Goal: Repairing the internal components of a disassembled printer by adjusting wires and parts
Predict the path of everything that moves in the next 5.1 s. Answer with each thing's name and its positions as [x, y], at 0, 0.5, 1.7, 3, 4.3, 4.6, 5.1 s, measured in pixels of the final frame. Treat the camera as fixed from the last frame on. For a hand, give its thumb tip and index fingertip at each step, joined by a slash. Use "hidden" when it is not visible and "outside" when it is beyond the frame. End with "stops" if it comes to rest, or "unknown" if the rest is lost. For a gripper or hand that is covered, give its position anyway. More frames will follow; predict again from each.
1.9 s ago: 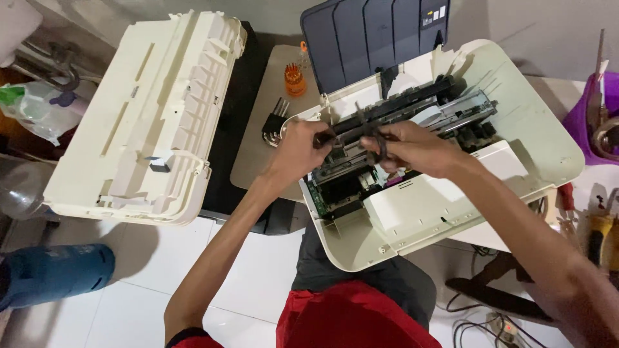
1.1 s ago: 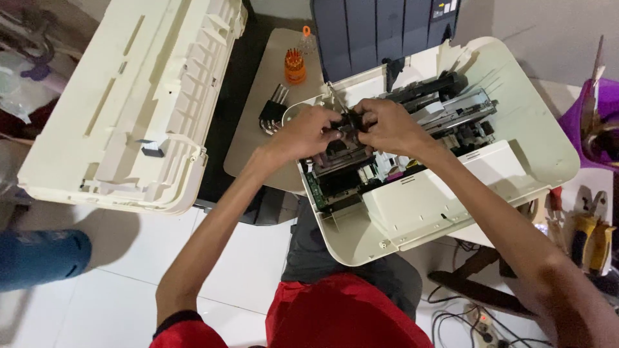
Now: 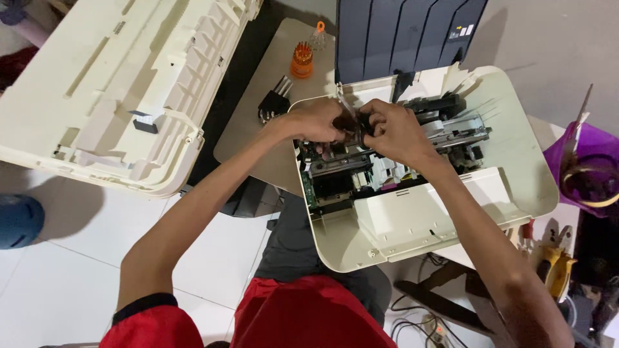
black and red handled scissors: [353, 116] [382, 131] [377, 130] [375, 130] stops
left hand: [345, 143]/[337, 137] [350, 140]/[352, 133] [350, 136]/[346, 135] [350, 137]/[347, 134] [349, 138]/[345, 135] [349, 141]/[340, 139] [345, 142]/[335, 139]
right hand: [366, 137]/[358, 115] [402, 146]/[388, 122] [394, 141]/[377, 120] [397, 144]/[383, 123] [393, 148]/[379, 128] stops

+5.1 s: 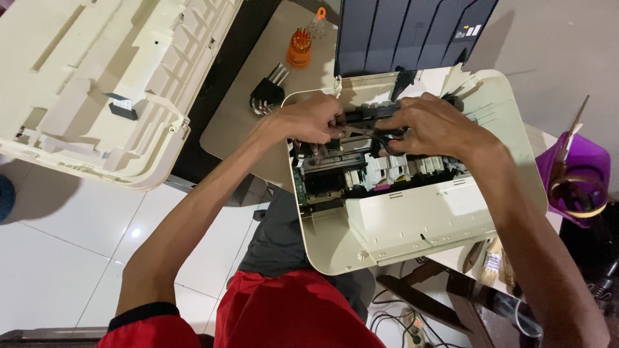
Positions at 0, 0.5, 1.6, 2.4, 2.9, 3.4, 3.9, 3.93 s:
black and red handled scissors: [370, 132] [370, 133] [376, 126] [374, 128] [374, 128] [379, 120] [364, 120] [362, 120]
left hand: [340, 139]/[330, 134] [343, 139]/[333, 134] [344, 135]/[340, 132] [346, 135]/[345, 128] [346, 132]/[347, 127] [345, 135]/[340, 130] [340, 136]/[334, 131] [338, 136]/[334, 130]
right hand: [390, 150]/[374, 131] [390, 150]/[375, 134] [395, 144]/[381, 121] [394, 143]/[380, 123] [392, 143]/[379, 124] [370, 138]/[371, 108] [362, 132]/[359, 108] [362, 132]/[358, 109]

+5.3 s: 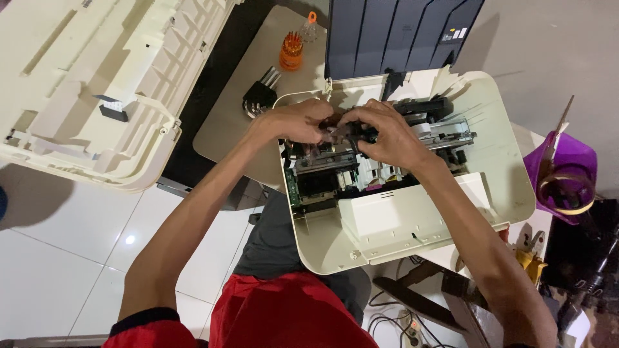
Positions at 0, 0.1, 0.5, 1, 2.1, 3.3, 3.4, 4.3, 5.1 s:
black and red handled scissors: [348, 131] [349, 132] [356, 127] [355, 125] [350, 128] [364, 115] [362, 116] [354, 126] [361, 127]
left hand: [324, 139]/[328, 129] [325, 138]/[331, 131] [333, 140]/[329, 133] [337, 142]/[325, 137] [338, 137]/[337, 118] [338, 140]/[324, 133] [337, 140]/[323, 133] [334, 135]/[329, 132] [330, 140]/[324, 128]
right hand: [352, 140]/[341, 119] [352, 141]/[340, 118] [347, 137]/[347, 111] [352, 134]/[352, 110] [355, 136]/[348, 117] [351, 129]/[355, 114] [350, 130]/[355, 114] [356, 135]/[350, 117] [362, 145]/[362, 130]

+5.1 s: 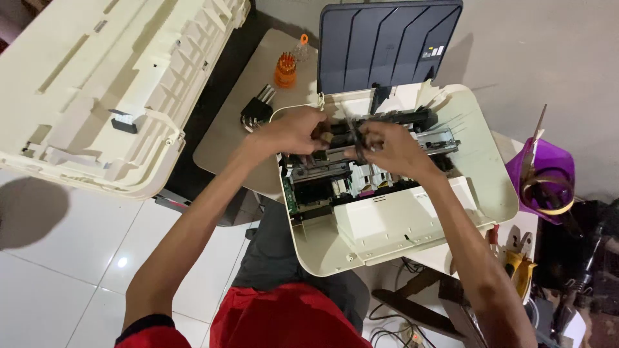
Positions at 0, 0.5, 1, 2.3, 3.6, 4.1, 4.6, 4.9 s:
black and red handled scissors: [354, 135] [344, 158] [337, 158] [337, 155] [359, 124] [348, 121] [345, 120] [343, 123]
left hand: [326, 149]/[319, 138] [312, 140]/[327, 134] [316, 137]/[327, 134] [321, 135]/[329, 132] [314, 141]/[324, 133] [319, 145]/[326, 137] stops
right hand: [355, 152]/[355, 139] [334, 165]/[336, 176] [325, 160]/[335, 174] [326, 158]/[328, 170] [342, 139]/[352, 129] [336, 137]/[342, 130] [338, 134]/[342, 124] [338, 142]/[339, 128]

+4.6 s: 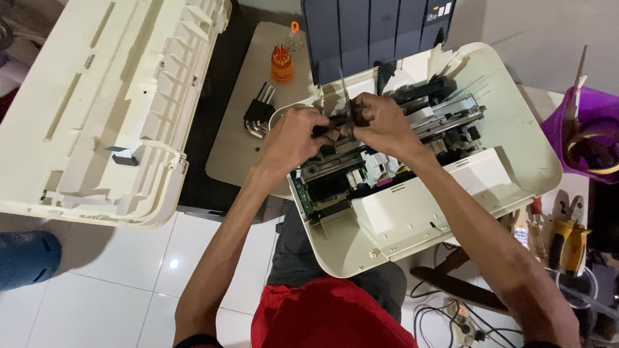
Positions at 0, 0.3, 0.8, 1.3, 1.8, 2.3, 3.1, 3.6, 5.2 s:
black and red handled scissors: [348, 108] [347, 112] [342, 113] [354, 107] [348, 115] [348, 125] [346, 126] [348, 125] [582, 126]
right hand: [342, 125]/[345, 113] [344, 133]/[343, 118] [346, 135]/[340, 118] [338, 124]/[343, 116] [351, 129]/[346, 116] [352, 132]/[338, 111] [355, 136]/[336, 113] [351, 134]/[341, 113] [595, 121]/[587, 106]

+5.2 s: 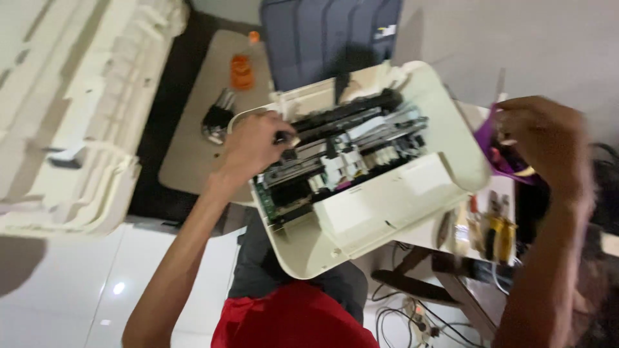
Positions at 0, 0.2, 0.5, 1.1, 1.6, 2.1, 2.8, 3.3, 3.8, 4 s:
small black printer part with tape: [285, 138] [284, 138] [284, 138] [280, 141] [280, 140] [276, 151] [283, 146] [279, 149] stops
left hand: [285, 142]/[295, 137] [288, 145]/[293, 137] [287, 145]/[291, 138] [284, 148]/[288, 141] [285, 148]/[284, 140] [286, 164]/[278, 151] [279, 163]/[272, 149] [272, 158]/[270, 142] [280, 165]/[274, 147] [277, 162]/[273, 148]

